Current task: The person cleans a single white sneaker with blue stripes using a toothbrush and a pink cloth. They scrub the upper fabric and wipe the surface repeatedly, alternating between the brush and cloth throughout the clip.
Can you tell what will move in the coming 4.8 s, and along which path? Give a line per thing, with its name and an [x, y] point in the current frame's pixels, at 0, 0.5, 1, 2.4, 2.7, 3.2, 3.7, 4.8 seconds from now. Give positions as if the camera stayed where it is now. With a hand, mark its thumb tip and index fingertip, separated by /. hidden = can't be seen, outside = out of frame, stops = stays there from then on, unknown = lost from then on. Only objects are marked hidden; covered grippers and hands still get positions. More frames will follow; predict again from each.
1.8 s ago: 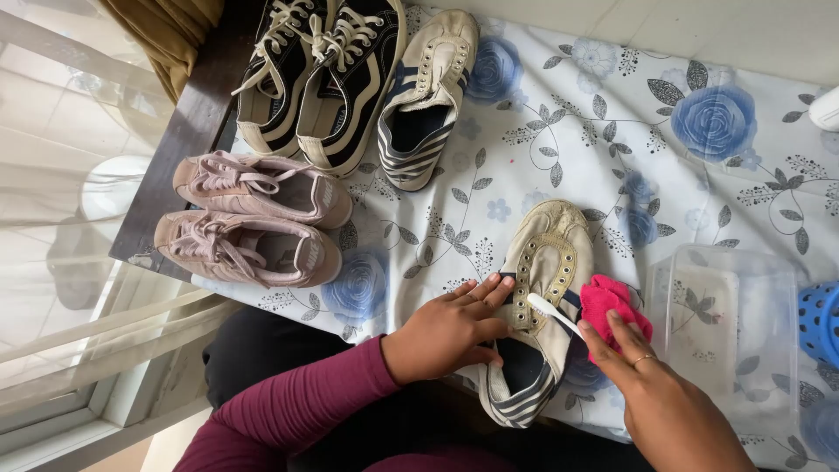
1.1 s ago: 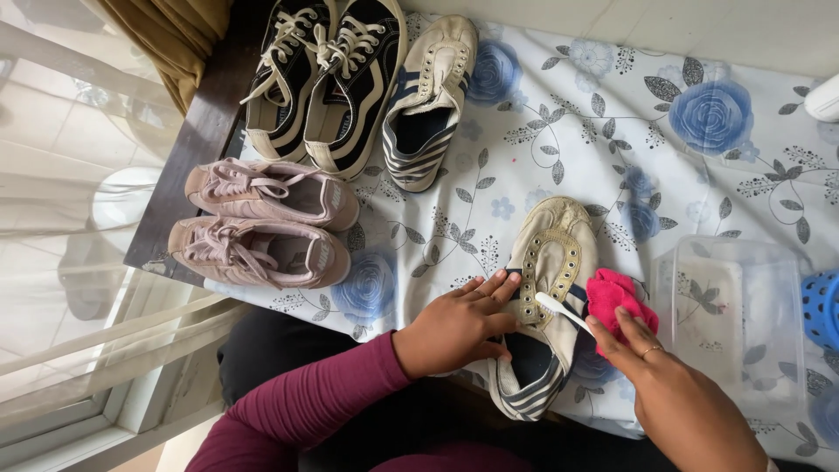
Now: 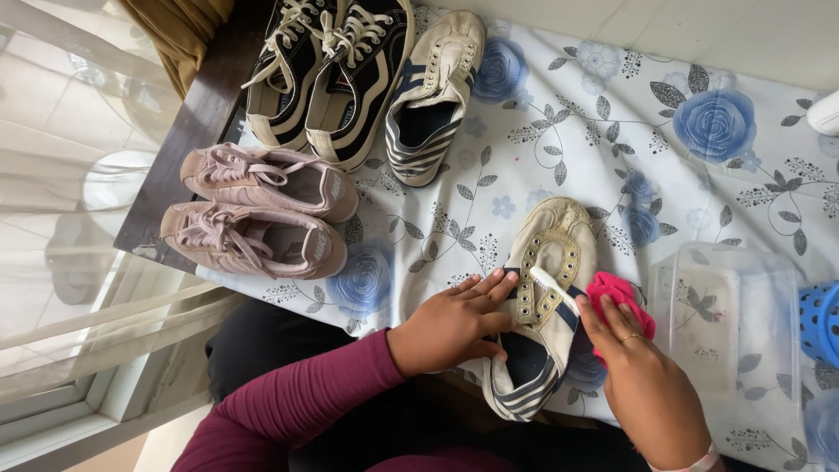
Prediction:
white and yellow toothbrush: [598, 328] [618, 320] [762, 349] [743, 352] stops
pink cloth: [616, 307] [616, 307] [616, 307] [565, 289] [571, 275] [576, 289] [564, 275] [569, 276]
left hand: [503, 357]/[511, 326] [527, 373]/[505, 325] [667, 410]/[658, 337] [553, 315]/[540, 257] [543, 319]/[526, 255] stops
right hand: [621, 362]/[582, 300] [636, 358]/[619, 290] [777, 389]/[782, 340] [570, 272]/[579, 255] [539, 248]/[545, 234] [538, 277]/[523, 259] [544, 262]/[538, 238] [565, 281]/[538, 260]

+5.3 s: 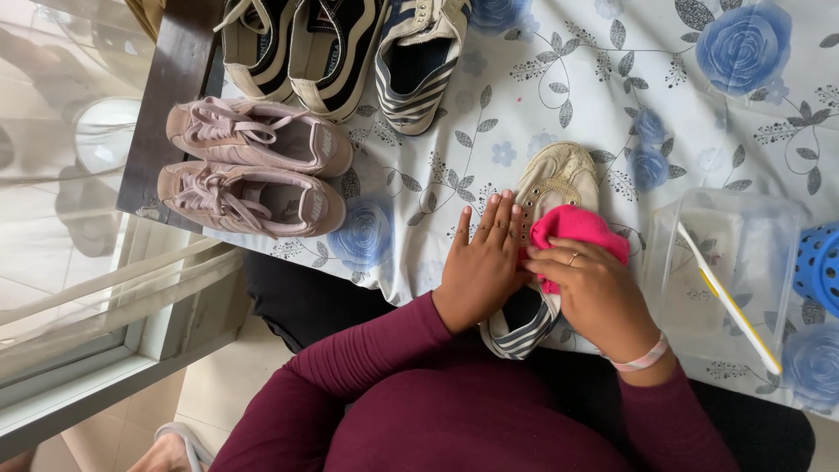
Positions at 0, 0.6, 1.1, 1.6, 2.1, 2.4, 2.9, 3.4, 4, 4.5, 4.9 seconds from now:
white and yellow toothbrush: [726, 298] [726, 298] [726, 298] [726, 298] [726, 298] [726, 298] [726, 298] [726, 296] [724, 297] [710, 293] [718, 295]
pink cloth: [575, 240] [574, 247] [572, 249] [573, 244] [572, 247] [594, 255] [631, 263] stops
left hand: [534, 281]/[518, 208] [528, 292]/[516, 206] [533, 299]/[515, 206] [534, 299]/[515, 207] [536, 303]/[516, 208] [544, 302]/[515, 207] [589, 312]/[610, 252] [655, 340]/[695, 295] [673, 345]/[676, 253] [662, 339]/[674, 253] [661, 339]/[672, 252]
right hand: [560, 272]/[530, 267] [553, 283]/[524, 277] [548, 283]/[519, 282] [540, 272]/[519, 266] [551, 272]/[525, 272] [582, 275]/[558, 260] [607, 307]/[606, 256] [733, 317]/[743, 283] [741, 328]/[739, 291] [710, 330]/[732, 286] [723, 336]/[738, 287]

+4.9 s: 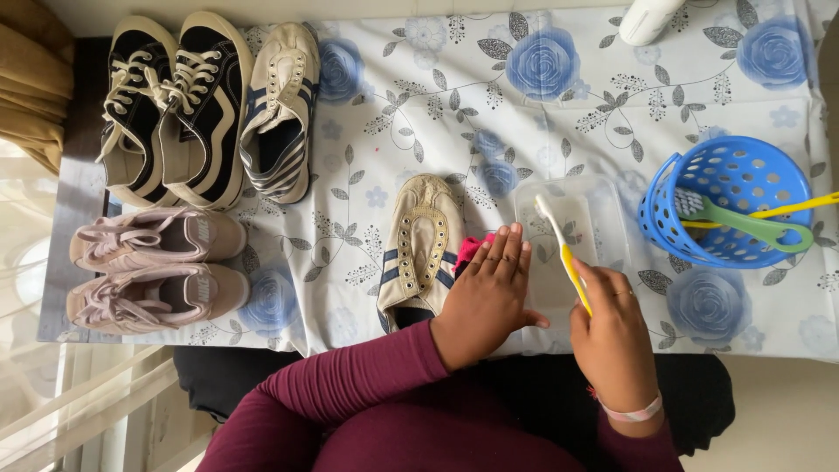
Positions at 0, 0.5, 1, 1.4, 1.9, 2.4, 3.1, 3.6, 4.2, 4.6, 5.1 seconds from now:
white sneaker with blue stripes: [421, 266] [421, 266] [421, 266] [421, 266] [421, 266] [427, 276] [418, 279] [407, 281] [416, 272] stops
white and yellow toothbrush: [573, 270] [562, 277] [557, 285] [575, 267] [576, 268] [481, 287] [468, 296] [480, 291] [477, 310] [467, 321] [476, 319]
left hand: [548, 324]/[527, 243] [546, 323]/[527, 242] [547, 323]/[525, 242] [546, 321]/[526, 242] [509, 325]/[496, 238] [420, 310]/[413, 263] [419, 290]/[422, 285] [407, 249]/[402, 253] [412, 287]/[414, 283] [397, 281]/[393, 292] [414, 286]/[407, 293]
right hand: [584, 305]/[576, 259] [576, 313]/[561, 261] [565, 314]/[552, 265] [583, 305]/[575, 254] [582, 305]/[581, 261] [491, 328]/[484, 286] [477, 330]/[472, 292] [486, 332]/[486, 289] [484, 346]/[481, 302] [477, 353]/[466, 315] [492, 350]/[476, 315]

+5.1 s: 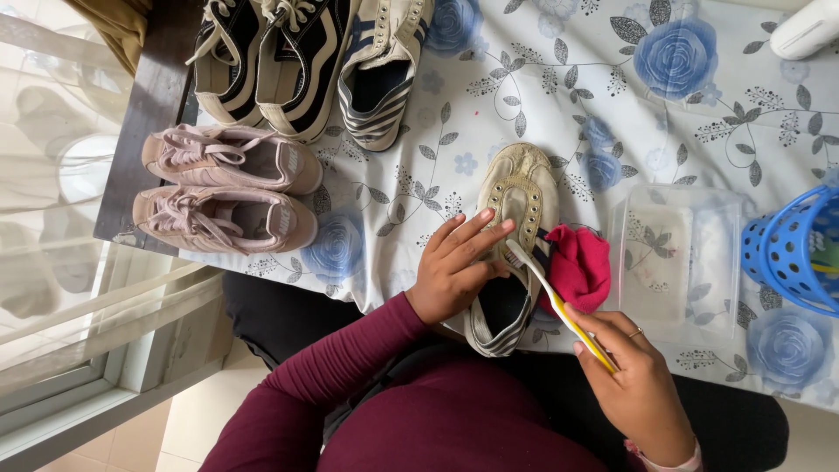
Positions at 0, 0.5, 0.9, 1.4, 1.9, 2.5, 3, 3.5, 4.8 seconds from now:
right hand: [578, 346]/[567, 307] [577, 352]/[563, 310] [592, 358]/[574, 312] [581, 365]/[565, 318] [571, 339]/[559, 301] [579, 335]/[558, 296] [571, 341]/[553, 301] [579, 348]/[558, 305] [605, 370]/[573, 320]

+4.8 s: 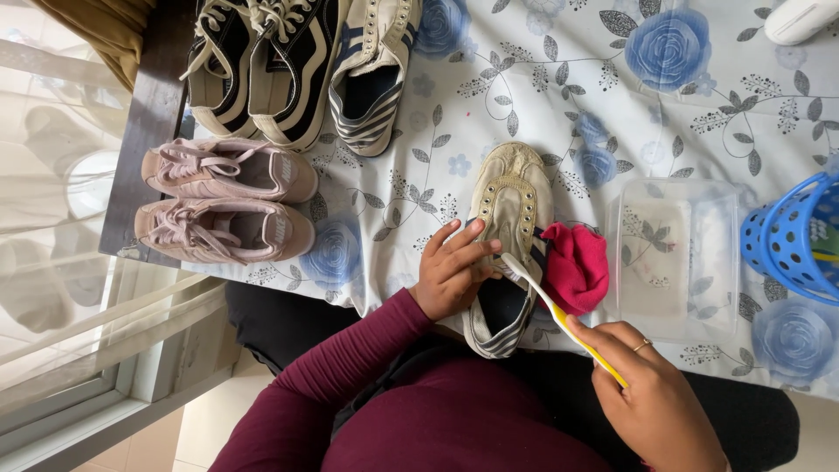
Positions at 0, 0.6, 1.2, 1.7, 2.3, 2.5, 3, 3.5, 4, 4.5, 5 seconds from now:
white and yellow toothbrush: [564, 321] [582, 296] [682, 286] [686, 285] [692, 281] stops
pink cloth: [574, 266] [574, 266] [574, 266] [574, 266] [582, 269] [559, 261] [547, 258] [545, 252] [544, 253] [552, 251] [554, 255]
left hand: [497, 266]/[486, 269] [519, 280]/[506, 265] [649, 344]/[654, 250] [609, 343]/[608, 225] [571, 249]/[574, 223] [526, 273]/[549, 222] [511, 264]/[495, 263] [518, 264]/[503, 263] [513, 274]/[494, 274] [508, 275]/[499, 272] [507, 270]/[494, 267]
right hand: [603, 367]/[569, 318] [594, 344]/[594, 294] [694, 323]/[695, 281] [701, 324]/[725, 283] [580, 296]/[598, 254] [554, 269]/[558, 260] [537, 264]/[558, 228] [507, 254]/[511, 249] [535, 265]/[516, 263] [544, 273]/[519, 271] [544, 282]/[517, 279]

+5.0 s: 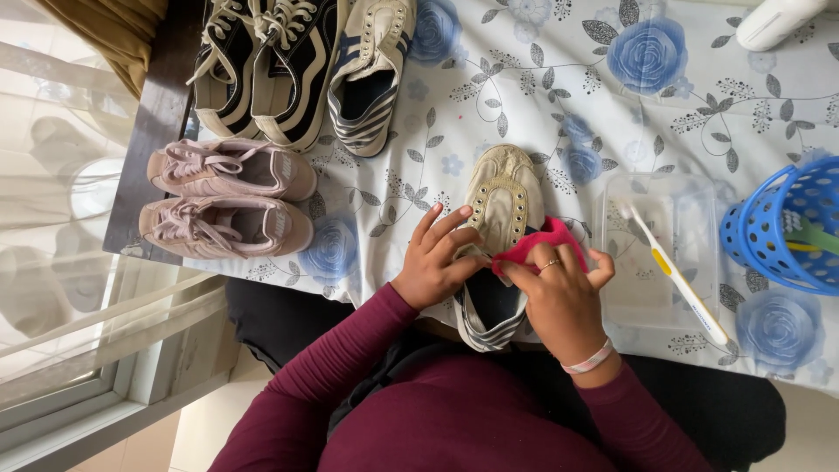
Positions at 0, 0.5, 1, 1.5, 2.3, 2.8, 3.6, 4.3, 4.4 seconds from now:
white sneaker with blue stripes: [498, 248] [497, 247] [496, 246] [496, 245] [498, 215] stops
white and yellow toothbrush: [673, 271] [673, 271] [673, 271] [673, 271] [673, 271] [673, 271] [667, 266] [658, 270] [647, 273]
pink cloth: [541, 248] [554, 255] [557, 241] stops
left hand: [496, 260]/[484, 258] [501, 250]/[483, 253] [490, 291]/[477, 272] [484, 248]/[466, 254] [478, 313]/[463, 281] [497, 301]/[487, 274] [611, 316]/[610, 307] [619, 327]/[609, 241] [614, 326]/[608, 241]
right hand: [533, 273]/[507, 271] [574, 264]/[549, 247] [502, 283]/[518, 254] [509, 263]/[509, 249] [480, 300]/[497, 293] [493, 299]/[505, 283] [676, 292]/[667, 255] [664, 296]/[672, 263] [655, 299]/[659, 266]

